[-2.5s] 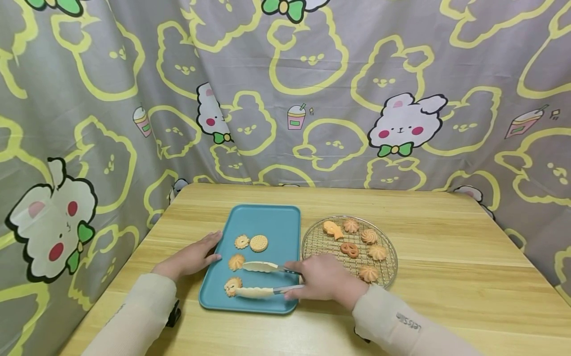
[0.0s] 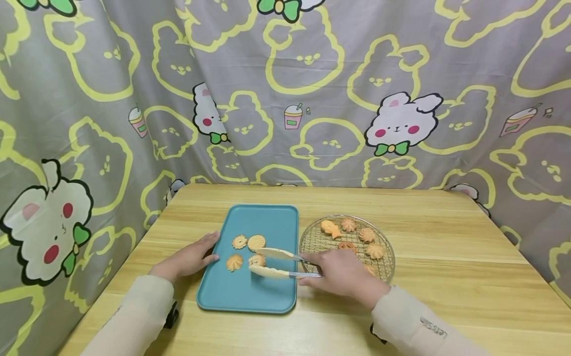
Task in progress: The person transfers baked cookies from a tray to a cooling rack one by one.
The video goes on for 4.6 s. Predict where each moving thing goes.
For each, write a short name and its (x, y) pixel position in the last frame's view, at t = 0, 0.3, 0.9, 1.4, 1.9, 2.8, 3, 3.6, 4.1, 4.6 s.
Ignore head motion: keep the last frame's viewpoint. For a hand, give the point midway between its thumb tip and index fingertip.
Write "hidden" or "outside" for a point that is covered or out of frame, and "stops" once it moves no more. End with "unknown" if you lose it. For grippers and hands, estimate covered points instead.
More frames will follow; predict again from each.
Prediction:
metal tongs with cream tips: (292, 266) (302, 262) (325, 253) (337, 249) (343, 250) (345, 249) (342, 250) (322, 249) (305, 251) (292, 250)
swirled cookie with dark specks: (257, 261) (267, 258) (292, 246) (306, 239) (314, 240) stops
right hand: (299, 271) (309, 268) (334, 260) (347, 253) (353, 253) (354, 253) (351, 253) (331, 252) (313, 254) (299, 254)

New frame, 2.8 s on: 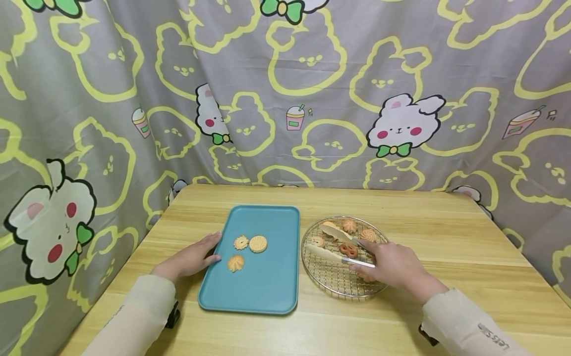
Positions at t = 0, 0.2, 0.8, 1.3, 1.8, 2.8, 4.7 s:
metal tongs with cream tips: (347, 250) (344, 251) (324, 250) (307, 252) (294, 251) (283, 251) (292, 249)
right hand: (356, 254) (353, 255) (332, 254) (314, 255) (301, 255) (288, 255) (298, 254)

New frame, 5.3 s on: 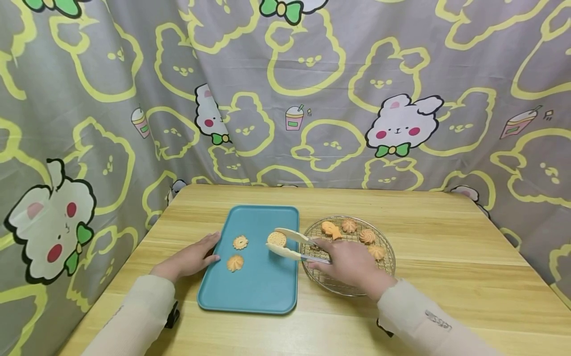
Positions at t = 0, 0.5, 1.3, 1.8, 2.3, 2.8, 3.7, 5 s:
metal tongs with cream tips: (304, 249) (318, 251) (344, 256) (359, 261) (361, 263) (362, 262) (346, 256) (293, 259)
flat round biscuit: (277, 240) (289, 242) (312, 247) (327, 252) (330, 254) stops
right hand: (311, 255) (325, 257) (351, 261) (369, 267) (372, 269) (371, 267) (356, 261) (301, 263)

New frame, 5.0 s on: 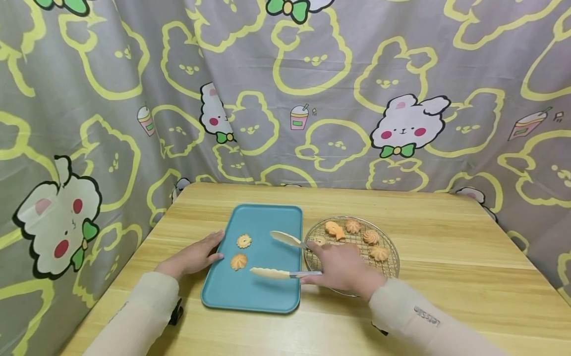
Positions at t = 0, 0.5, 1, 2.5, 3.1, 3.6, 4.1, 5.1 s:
metal tongs with cream tips: (296, 259) (282, 265) (272, 266) (267, 264) (276, 257) (296, 254) (317, 254) (349, 264)
golden swirl cookie: (238, 261) (238, 261) (238, 261) (239, 260) (248, 251) (264, 246) (284, 246) (311, 258)
right hand: (304, 263) (290, 268) (279, 268) (273, 267) (284, 262) (303, 259) (324, 260) (359, 267)

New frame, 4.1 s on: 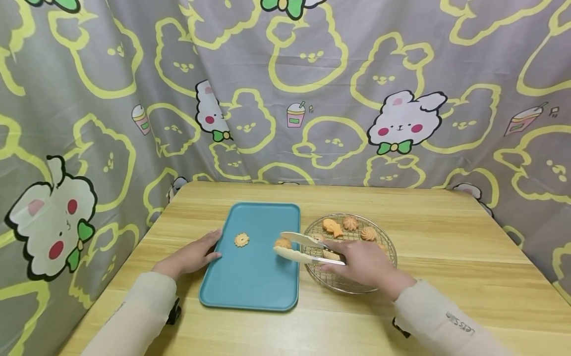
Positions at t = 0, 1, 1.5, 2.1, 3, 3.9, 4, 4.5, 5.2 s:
metal tongs with cream tips: (315, 251) (346, 261) (367, 269) (382, 273) (384, 273) (366, 256) (364, 255) (349, 245) (318, 239)
golden swirl cookie: (282, 244) (309, 255) (330, 265) (343, 271) (346, 276) stops
right hand: (322, 257) (356, 264) (380, 272) (394, 277) (396, 277) (377, 258) (373, 257) (358, 248) (328, 242)

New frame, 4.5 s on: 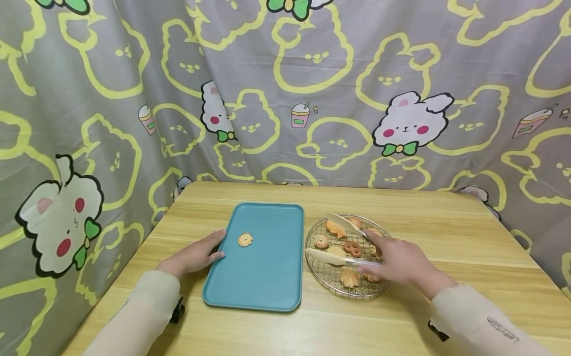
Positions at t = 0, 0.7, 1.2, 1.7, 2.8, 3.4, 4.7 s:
metal tongs with cream tips: (352, 246) (322, 240) (306, 238) (286, 239) (270, 246) (271, 245) (299, 232)
small pale speckled cookie: (245, 239) (245, 239) (245, 239) (245, 239) (245, 239) (246, 239) (271, 224)
right hand: (362, 250) (331, 244) (312, 241) (292, 242) (275, 249) (275, 247) (304, 237)

